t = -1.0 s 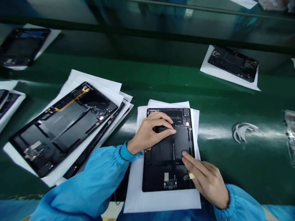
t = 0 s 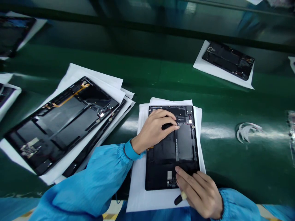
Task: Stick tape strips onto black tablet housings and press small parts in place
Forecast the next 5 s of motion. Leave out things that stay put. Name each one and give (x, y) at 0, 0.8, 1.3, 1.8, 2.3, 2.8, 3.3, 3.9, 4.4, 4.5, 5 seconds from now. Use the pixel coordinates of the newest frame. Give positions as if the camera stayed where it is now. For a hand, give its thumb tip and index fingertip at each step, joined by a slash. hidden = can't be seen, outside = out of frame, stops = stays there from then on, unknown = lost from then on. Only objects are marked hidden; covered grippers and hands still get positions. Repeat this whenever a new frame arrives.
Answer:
black tweezers with tape-wrapped grip: (183, 196) (179, 181) (179, 182) (179, 183) (180, 183) (181, 183) (180, 183) (191, 131) (204, 138) (214, 139) (185, 124)
left hand: (178, 126)/(177, 127) (178, 125)/(176, 126) (178, 125)/(177, 126) (180, 126)/(178, 127) (183, 141)/(183, 144) (179, 125)/(177, 126) (180, 125)/(177, 126) (180, 181)/(180, 161) (189, 190)/(185, 168) stops
right hand: (182, 187)/(177, 178) (181, 174)/(176, 168) (180, 174)/(176, 168) (179, 173)/(176, 169) (183, 175)/(177, 169) (181, 175)/(176, 169) (182, 175)/(176, 168) (178, 133)/(177, 131) (186, 145)/(188, 147) (191, 150)/(192, 152) (179, 124)/(176, 125)

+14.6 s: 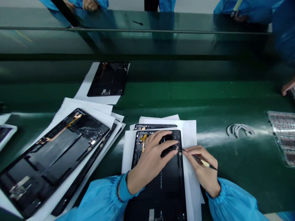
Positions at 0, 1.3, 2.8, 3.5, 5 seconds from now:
black tweezers with tape-wrapped grip: (201, 161) (202, 162) (202, 158) (166, 154) (178, 170)
left hand: (173, 149)/(177, 143) (169, 150)/(171, 152) (169, 150)/(171, 152) (148, 159)/(151, 152) unknown
right hand: (186, 155)/(187, 158) (185, 157)/(186, 159) (186, 154)/(186, 157) (169, 155)/(164, 149) (185, 165)/(174, 162)

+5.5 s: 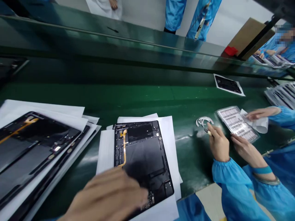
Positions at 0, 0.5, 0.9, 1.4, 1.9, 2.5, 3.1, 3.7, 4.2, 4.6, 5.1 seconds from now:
black tablet housing: (142, 166) (142, 166) (142, 166) (142, 166) (142, 166) (142, 166) (142, 166) (142, 166) (142, 166) (140, 161) (137, 131)
white foam sheet: (136, 175) (136, 175) (136, 175) (136, 175) (136, 175) (136, 175) (136, 175) (136, 175) (136, 175) (135, 177) (129, 143)
black tweezers with tape-wrapped grip: (209, 132) (159, 149) (155, 144) (150, 146) (150, 146) (150, 146) (149, 146) (155, 141) (163, 133) (167, 139) (184, 117)
left hand: (135, 200)/(148, 200) (148, 146)/(148, 139) outside/(151, 196) (152, 208)/(154, 192) (153, 205)/(153, 189) (153, 204)/(153, 188) (153, 203)/(153, 188) (155, 216)/(150, 168) (137, 155)/(135, 142) (102, 168)/(102, 172) (109, 126)/(94, 121)
right hand: (213, 132)/(208, 124) (142, 157)/(147, 157) (146, 148)/(146, 148) (149, 144)/(144, 147) (151, 145)/(145, 147) (154, 144)/(145, 146) (153, 144)/(145, 146) (152, 139)/(150, 128) (157, 132)/(156, 131) (161, 140)/(163, 144) (176, 119)/(176, 118)

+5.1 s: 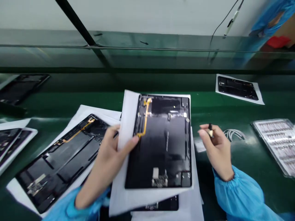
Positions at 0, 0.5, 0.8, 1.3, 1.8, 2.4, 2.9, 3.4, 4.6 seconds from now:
black tablet housing: (161, 141) (137, 108) (126, 93) stops
white foam sheet: (153, 150) (134, 111) (125, 94) stops
black tweezers with tape-wrapped grip: (210, 131) (211, 137) (200, 146) (193, 148) (193, 149) (191, 147) (195, 150) (163, 145) (163, 147)
right hand: (200, 132)/(200, 131) (205, 137)/(200, 140) (195, 144)/(191, 148) (182, 147)/(182, 148) (182, 147)/(182, 147) (181, 146)/(179, 147) (185, 147)/(185, 148) (164, 145)/(161, 142) (165, 147)/(162, 143)

